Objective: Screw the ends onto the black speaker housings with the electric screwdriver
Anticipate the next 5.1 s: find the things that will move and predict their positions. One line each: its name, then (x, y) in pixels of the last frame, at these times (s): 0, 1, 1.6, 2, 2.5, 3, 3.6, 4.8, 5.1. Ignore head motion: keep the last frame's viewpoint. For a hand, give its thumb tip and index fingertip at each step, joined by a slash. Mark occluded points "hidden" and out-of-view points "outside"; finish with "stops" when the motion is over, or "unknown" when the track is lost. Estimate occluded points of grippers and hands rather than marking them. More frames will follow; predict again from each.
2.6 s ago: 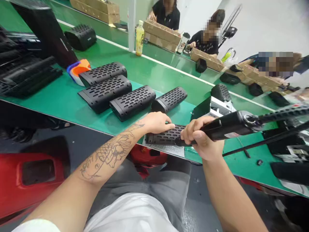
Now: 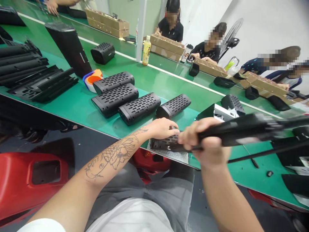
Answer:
black electric screwdriver: (232, 132) (280, 134) outside outside (258, 151) (251, 152) (260, 127) (226, 136) (226, 136)
black perforated speaker housing: hidden (179, 82) (188, 91) stops
black perforated speaker housing: (173, 107) (173, 107) (180, 112) (173, 143) (174, 144) (174, 144) (173, 142) (169, 142) (169, 141)
right hand: (210, 139)/(201, 131) (259, 127)/(252, 129) outside outside/(290, 173) (241, 153)/(230, 148) (229, 154)/(225, 152) (248, 117)/(245, 124) (196, 140)/(198, 141) (200, 141)/(200, 141)

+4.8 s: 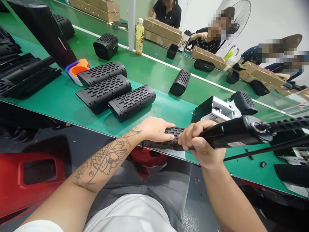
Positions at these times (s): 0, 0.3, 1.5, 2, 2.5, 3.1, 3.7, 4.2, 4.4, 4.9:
black electric screwdriver: (227, 133) (226, 134) (224, 134) (187, 126) (207, 138) (261, 120) outside (262, 154) (259, 151) (279, 129)
black perforated speaker housing: (165, 138) (165, 138) (161, 141) (159, 143) (158, 146) (181, 152) (175, 141) (175, 141) stops
left hand: (175, 137)/(174, 126) (174, 137)/(173, 127) (170, 136)/(170, 134) unknown
right hand: (192, 139)/(194, 139) (197, 141)/(196, 138) (183, 142)/(182, 129) (150, 138)/(160, 133) (174, 148)/(176, 136) (250, 113)/(243, 119) (295, 163)/(271, 152) (226, 151)/(229, 151) (225, 149)/(228, 150) (254, 118)/(249, 124)

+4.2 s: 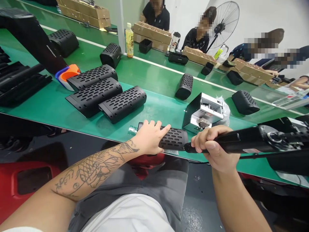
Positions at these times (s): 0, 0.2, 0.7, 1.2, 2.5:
black electric screwdriver: (234, 141) (232, 139) (251, 118) (249, 116) (202, 128)
left hand: (164, 150)/(168, 126) (164, 150)/(168, 126) (165, 149)/(167, 124) (161, 125)/(158, 119) (163, 126)/(158, 130)
right hand: (204, 142)/(210, 142) (204, 141)/(209, 141) (230, 109)/(228, 116) (230, 107)/(231, 117) (172, 136)/(180, 136)

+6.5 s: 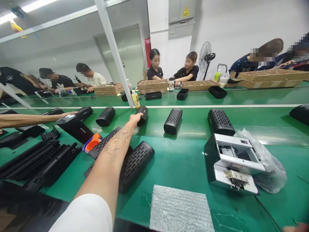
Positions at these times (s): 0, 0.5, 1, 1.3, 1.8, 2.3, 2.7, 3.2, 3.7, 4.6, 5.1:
black electric screwdriver: outside hidden hidden outside outside (280, 179) outside outside outside outside hidden
black perforated speaker housing: (142, 115) (179, 182) (183, 203) (184, 204) (185, 205) (185, 204) (186, 204) (182, 204) (182, 204) (186, 203) (180, 211)
left hand: (144, 115)/(141, 116) (150, 212)/(161, 176) (157, 229)/(170, 196) (158, 230)/(169, 195) (159, 231)/(167, 193) (164, 227)/(158, 194) (166, 231)/(158, 193) (166, 231)/(158, 194) (166, 231)/(159, 192) (167, 231)/(160, 193) outside/(167, 217)

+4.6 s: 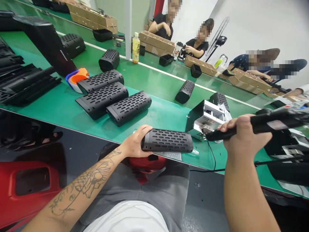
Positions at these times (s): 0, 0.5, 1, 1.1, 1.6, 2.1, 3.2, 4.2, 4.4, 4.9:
black electric screwdriver: (253, 125) (215, 140) (206, 157) (206, 160) (198, 141) (177, 128) hidden (246, 126) (264, 135) (243, 145)
black perforated speaker housing: (167, 140) (163, 141) (165, 143) (165, 143) (162, 141) (158, 141) (170, 147) (166, 140) stops
left hand: (151, 152)/(153, 128) (156, 158)/(158, 140) (156, 155)/(159, 155) (156, 156)/(159, 156) (152, 155)/(155, 131) (151, 154)/(155, 131) (165, 183)/(179, 175) (166, 151)/(174, 130) stops
right hand: (242, 114)/(237, 123) (205, 146)/(192, 136) (238, 166)/(210, 153) (231, 168)/(212, 152) (185, 147)/(180, 135) (155, 138)/(162, 133) unknown

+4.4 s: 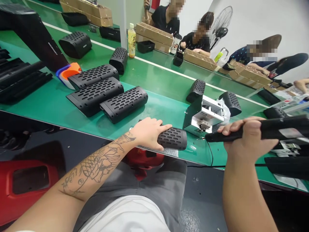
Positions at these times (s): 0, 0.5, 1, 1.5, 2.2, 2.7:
black electric screwdriver: (261, 130) (238, 140) (228, 141) (249, 113) (239, 139) (203, 129)
left hand: (163, 149)/(170, 127) (162, 149)/(171, 127) (163, 149)/(171, 126) (166, 149)/(171, 126) (166, 128)/(162, 129) (167, 128)/(161, 130)
right hand: (248, 119)/(242, 125) (221, 139)/(217, 136) (203, 143)/(207, 142) (237, 104)/(233, 110) (248, 135)/(229, 129) (176, 134)/(182, 133)

